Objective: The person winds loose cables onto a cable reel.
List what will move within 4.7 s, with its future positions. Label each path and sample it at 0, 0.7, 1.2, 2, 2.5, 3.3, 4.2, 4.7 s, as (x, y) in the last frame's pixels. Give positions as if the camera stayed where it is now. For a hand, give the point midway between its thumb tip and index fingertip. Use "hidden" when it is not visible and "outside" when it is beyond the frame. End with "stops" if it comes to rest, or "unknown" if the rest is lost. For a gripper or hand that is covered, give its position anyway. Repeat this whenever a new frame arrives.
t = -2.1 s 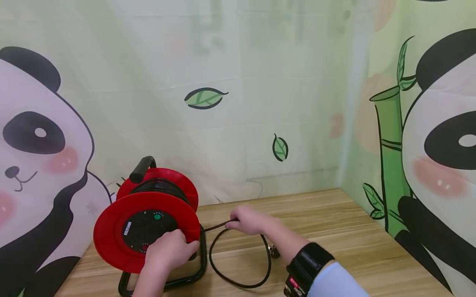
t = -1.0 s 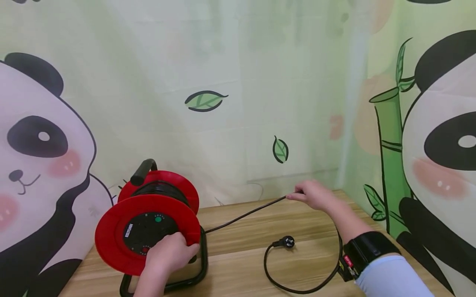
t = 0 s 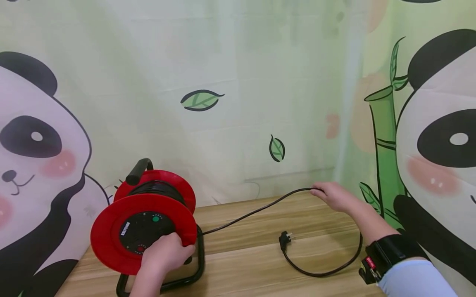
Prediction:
black power cable with plug: (344, 206) (341, 205) (326, 206) (308, 209) (297, 212) (279, 222) (248, 285) (247, 287)
left hand: (188, 245) (187, 248) (181, 257) (165, 263) (147, 263) (121, 253) (116, 214) (117, 209)
right hand: (302, 190) (303, 193) (294, 196) (279, 199) (267, 203) (246, 211) (217, 225) (215, 230)

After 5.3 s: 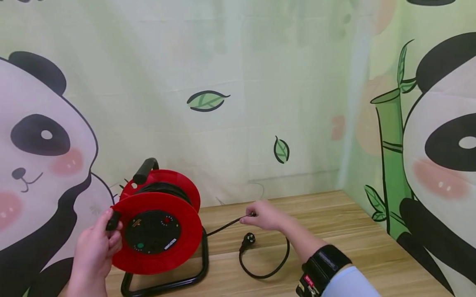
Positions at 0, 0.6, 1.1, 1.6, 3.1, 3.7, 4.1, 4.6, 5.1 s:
black power cable with plug: (288, 246) (290, 208) (288, 203) (290, 207) (271, 207) (257, 209) (249, 213) (240, 220) (243, 220)
left hand: (123, 207) (123, 208) (123, 208) (123, 208) (172, 207) (191, 221) (195, 235) (192, 245) (192, 246)
right hand: (243, 217) (268, 205) (295, 199) (312, 199) (280, 203) (258, 207) (244, 213) (234, 220) (238, 220)

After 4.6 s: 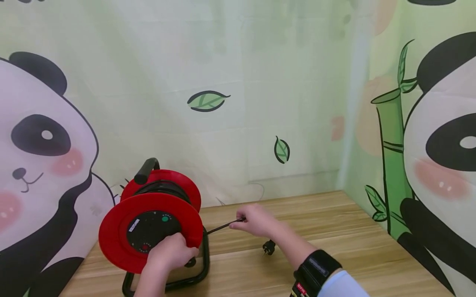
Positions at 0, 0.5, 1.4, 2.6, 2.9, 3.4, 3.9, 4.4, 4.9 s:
black power cable with plug: (241, 220) (243, 220) (251, 211) (257, 217) (255, 218) (246, 223) (238, 224) (230, 227) (219, 237)
left hand: (193, 246) (192, 246) (192, 247) (191, 248) (188, 253) (169, 263) (147, 260) (131, 250) (118, 236)
right hand: (235, 220) (238, 220) (268, 202) (282, 203) (278, 206) (263, 214) (247, 219) (235, 225) (219, 235)

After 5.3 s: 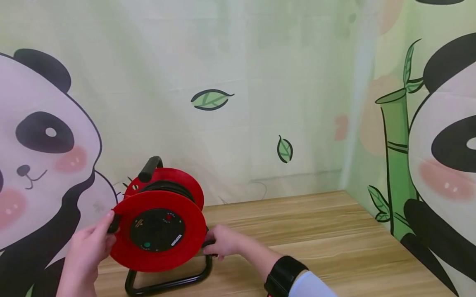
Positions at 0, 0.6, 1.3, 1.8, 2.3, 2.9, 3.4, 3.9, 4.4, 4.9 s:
black power cable with plug: (209, 243) (203, 247) (188, 268) (169, 274) hidden hidden hidden hidden hidden hidden
left hand: (126, 214) (129, 209) (134, 206) (151, 200) (178, 205) (196, 220) (200, 229) (200, 240) (197, 247) (191, 255)
right hand: (205, 243) (202, 247) (206, 231) (235, 210) (261, 216) (273, 220) (275, 222) stops

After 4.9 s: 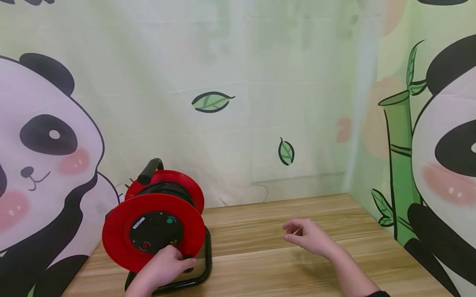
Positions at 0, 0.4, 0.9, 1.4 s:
left hand: (191, 257) (186, 261) (181, 265) unknown

